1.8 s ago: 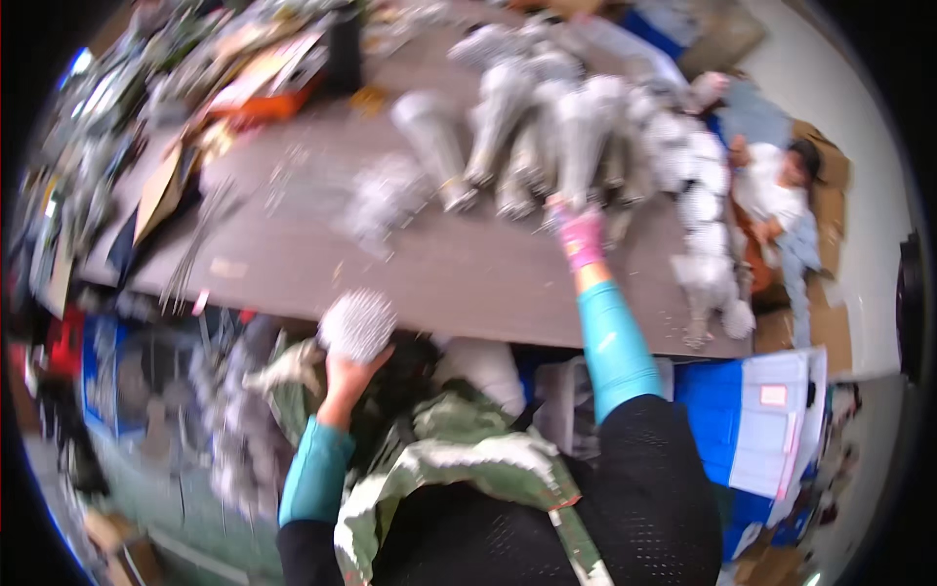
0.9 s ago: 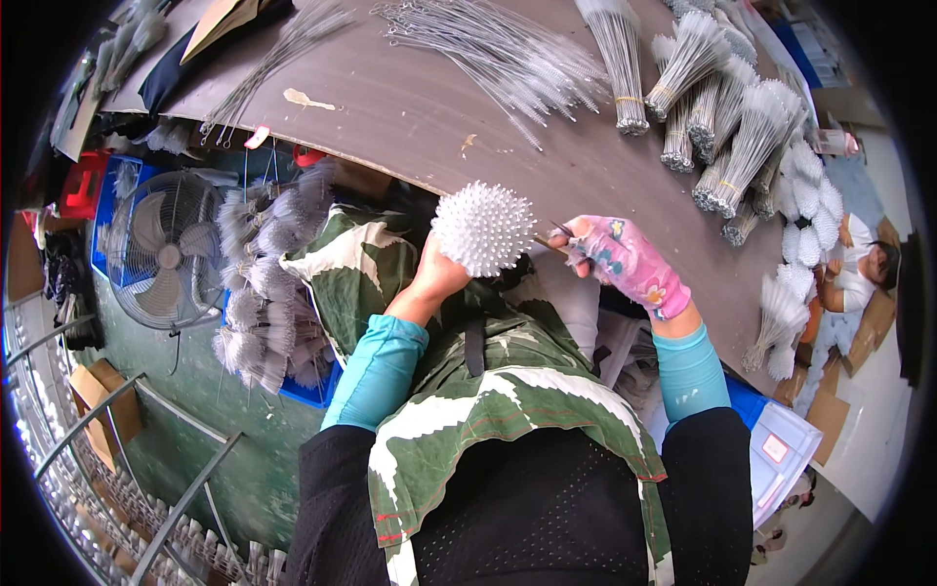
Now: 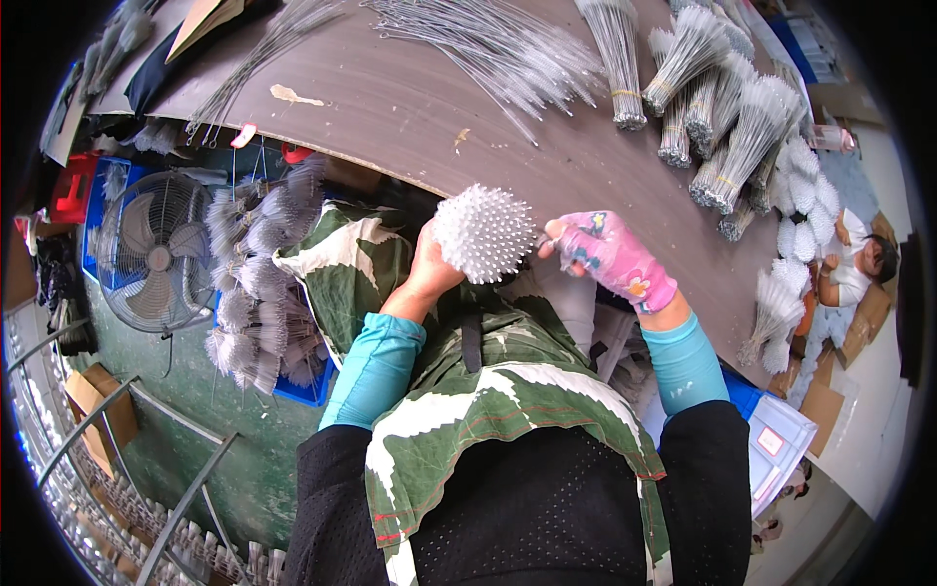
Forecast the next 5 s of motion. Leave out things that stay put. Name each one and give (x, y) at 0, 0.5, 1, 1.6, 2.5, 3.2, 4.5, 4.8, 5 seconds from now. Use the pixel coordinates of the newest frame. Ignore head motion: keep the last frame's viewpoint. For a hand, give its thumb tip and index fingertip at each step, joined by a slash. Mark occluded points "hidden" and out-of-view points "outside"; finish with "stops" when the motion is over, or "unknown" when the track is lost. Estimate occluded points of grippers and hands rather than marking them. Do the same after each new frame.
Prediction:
bundle of white wire brushes: (483, 234) (487, 234) (487, 233) (486, 233) (484, 233) (486, 233) (502, 221) (503, 230) (512, 240)
small thread snips: (549, 242) (545, 249) (547, 247) (557, 235) (543, 255) (546, 250) (798, 125) outside (403, 3)
single thin wire brush: hidden hidden hidden hidden hidden hidden (674, 110) outside hidden
right hand: (552, 226)/(547, 251) (548, 240)/(544, 262) (548, 236)/(542, 264) (557, 227)/(552, 243) (546, 244)/(544, 266) (551, 233)/(544, 266) (776, 89)/(781, 68) outside outside

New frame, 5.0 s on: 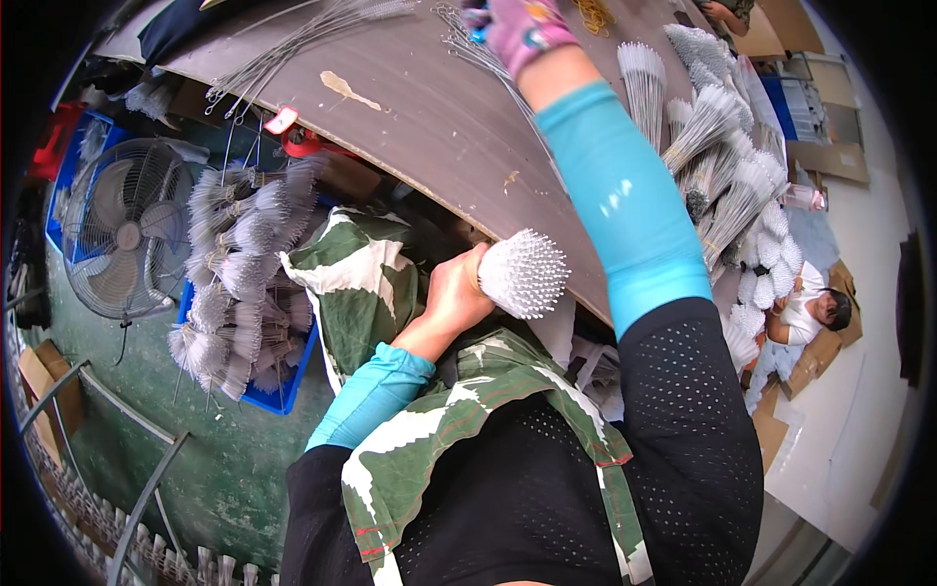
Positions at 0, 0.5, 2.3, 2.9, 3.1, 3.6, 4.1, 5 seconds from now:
small thread snips: (477, 21) (559, 123) (531, 247) (722, 190) (665, 153) (565, 271) (577, 272) (580, 259)
left hand: (508, 280)/(499, 259) (509, 277)/(505, 248) (513, 292)/(510, 258) (515, 295)/(515, 268) (515, 293)/(517, 272) (511, 289)/(509, 274) (513, 289)/(515, 274) (513, 289)/(518, 273)
right hand: outside (529, 138)/(519, 132) (542, 255)/(538, 242) (748, 164)/(745, 157) (650, 141)/(651, 139) (557, 281)/(555, 262) (567, 282)/(564, 264) (570, 270)/(567, 253)

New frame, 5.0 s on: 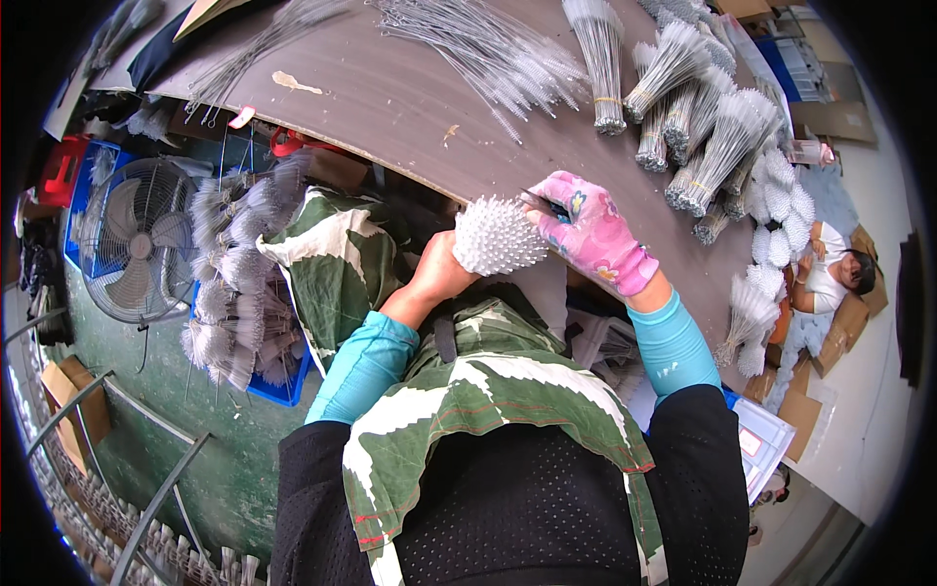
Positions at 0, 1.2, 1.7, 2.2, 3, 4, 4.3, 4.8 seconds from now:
small thread snips: (546, 207) (534, 231) (656, 211) (621, 91) (494, 238) (638, 123) (572, 252) (543, 262)
left hand: (493, 255)/(497, 238) (493, 259)/(492, 229) (493, 263)/(492, 230) (500, 274)/(500, 245) (498, 272)/(499, 245) (501, 273)/(498, 245) (513, 281)/(511, 232) (507, 265)/(500, 229)
right hand: (537, 219)/(532, 203) (537, 243)/(531, 220) (630, 179)/(633, 167) (603, 82)/(609, 82) (506, 242)/(499, 223) (614, 115)/(622, 104) (548, 270)/(550, 210) (499, 269)/(523, 222)

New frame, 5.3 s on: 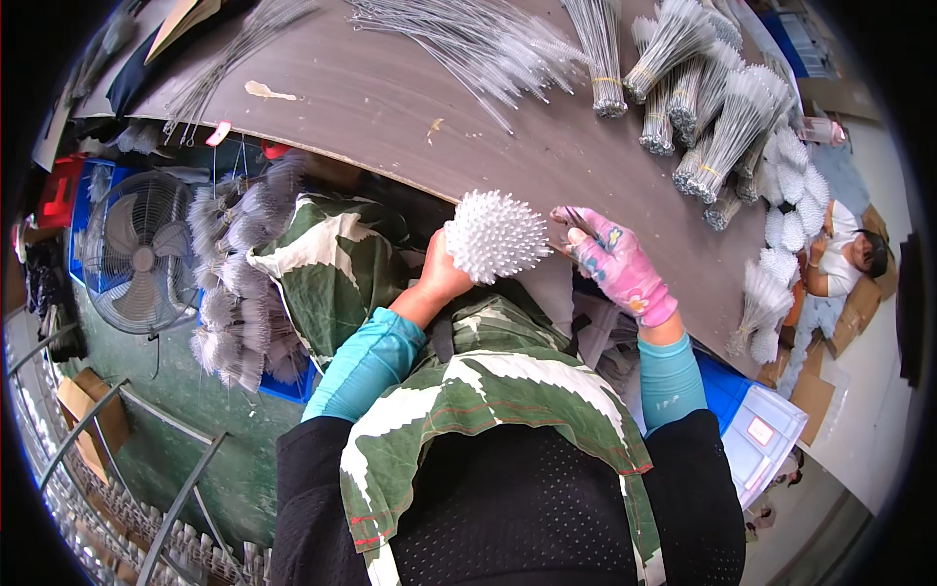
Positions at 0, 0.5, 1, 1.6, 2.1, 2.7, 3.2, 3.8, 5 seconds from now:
small thread snips: (571, 231) (557, 265) (543, 257) (546, 259) (548, 259) (554, 226) (546, 225) (592, 203) (809, 229)
left hand: (496, 249)/(498, 230) (502, 252)/(497, 215) (505, 250)/(493, 220) (505, 249)/(492, 221) (505, 247)/(493, 220) (506, 246)/(511, 219) (506, 253)/(510, 225) (504, 244)/(500, 213) (519, 271)/(504, 230)
right hand: (573, 233)/(560, 215) (558, 267)/(555, 273) (545, 257)/(569, 261) (542, 251)/(554, 281) (543, 254)/(553, 285) (550, 234)/(567, 220) (534, 239)/(558, 225) (577, 209)/(574, 189) (834, 192)/(820, 172)

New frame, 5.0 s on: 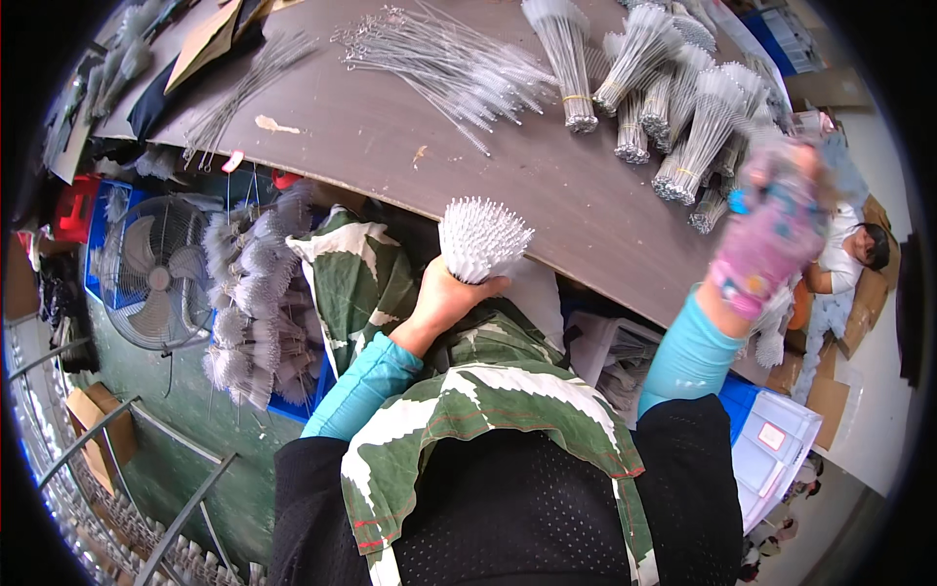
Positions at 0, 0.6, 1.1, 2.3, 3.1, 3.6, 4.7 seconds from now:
bundle of white wire brushes: (482, 242) (501, 250) (501, 250) (501, 250) (501, 250) (501, 250) (465, 264)
small thread snips: (758, 190) (568, 267) (603, 266) (615, 250) (602, 267) (584, 315) (522, 260)
single thin wire brush: hidden (514, 303) (564, 238) (508, 267) (401, 314) hidden hidden
left hand: (499, 285)/(484, 249) (470, 303)/(485, 285) (556, 245)/(573, 238) (501, 271)/(507, 270) (508, 274)/(517, 263) (448, 60)/(454, 38) (476, 278)/(479, 250)
right hand: (775, 146)/(759, 133) (552, 279)/(546, 262) (607, 267)/(576, 283) (617, 253)/(593, 263) (589, 276)/(580, 279) (578, 315)/(572, 307) (527, 272)/(515, 260)

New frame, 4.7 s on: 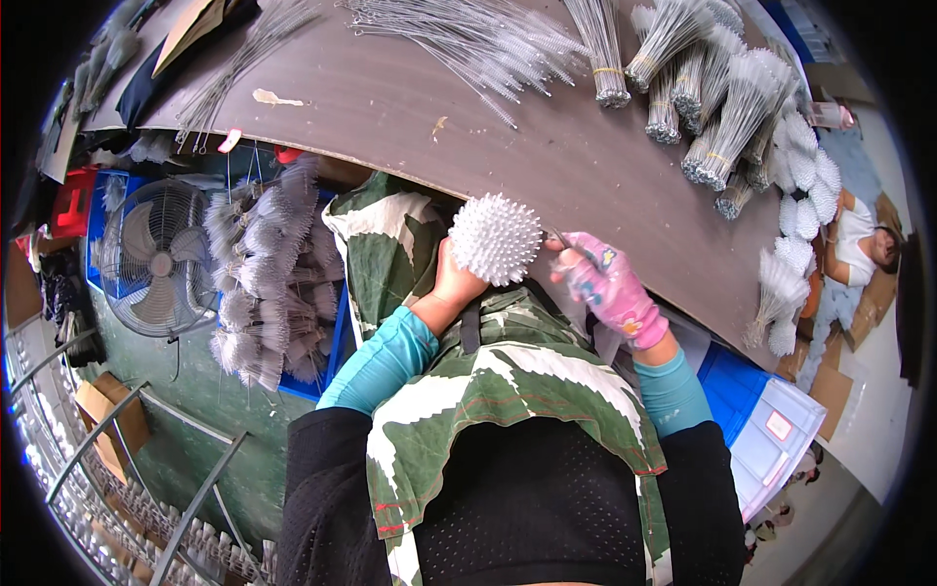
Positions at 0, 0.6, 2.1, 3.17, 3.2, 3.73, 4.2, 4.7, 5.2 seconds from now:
bundle of white wire brushes: (495, 240) (500, 239) hidden (500, 233) (501, 233) (485, 234) (525, 238) (528, 231) (519, 231)
small thread snips: (559, 243) (551, 245) (554, 253) (564, 252) (566, 250) (492, 200) (591, 205) (591, 231) (591, 253)
right hand: (565, 258)/(552, 242) (548, 238)/(559, 261) (560, 250)/(570, 275) (574, 252)/(565, 277) (574, 251)/(565, 272) (494, 205)/(491, 171) (560, 209)/(570, 168) (515, 265)/(570, 201) (586, 268)/(584, 238)

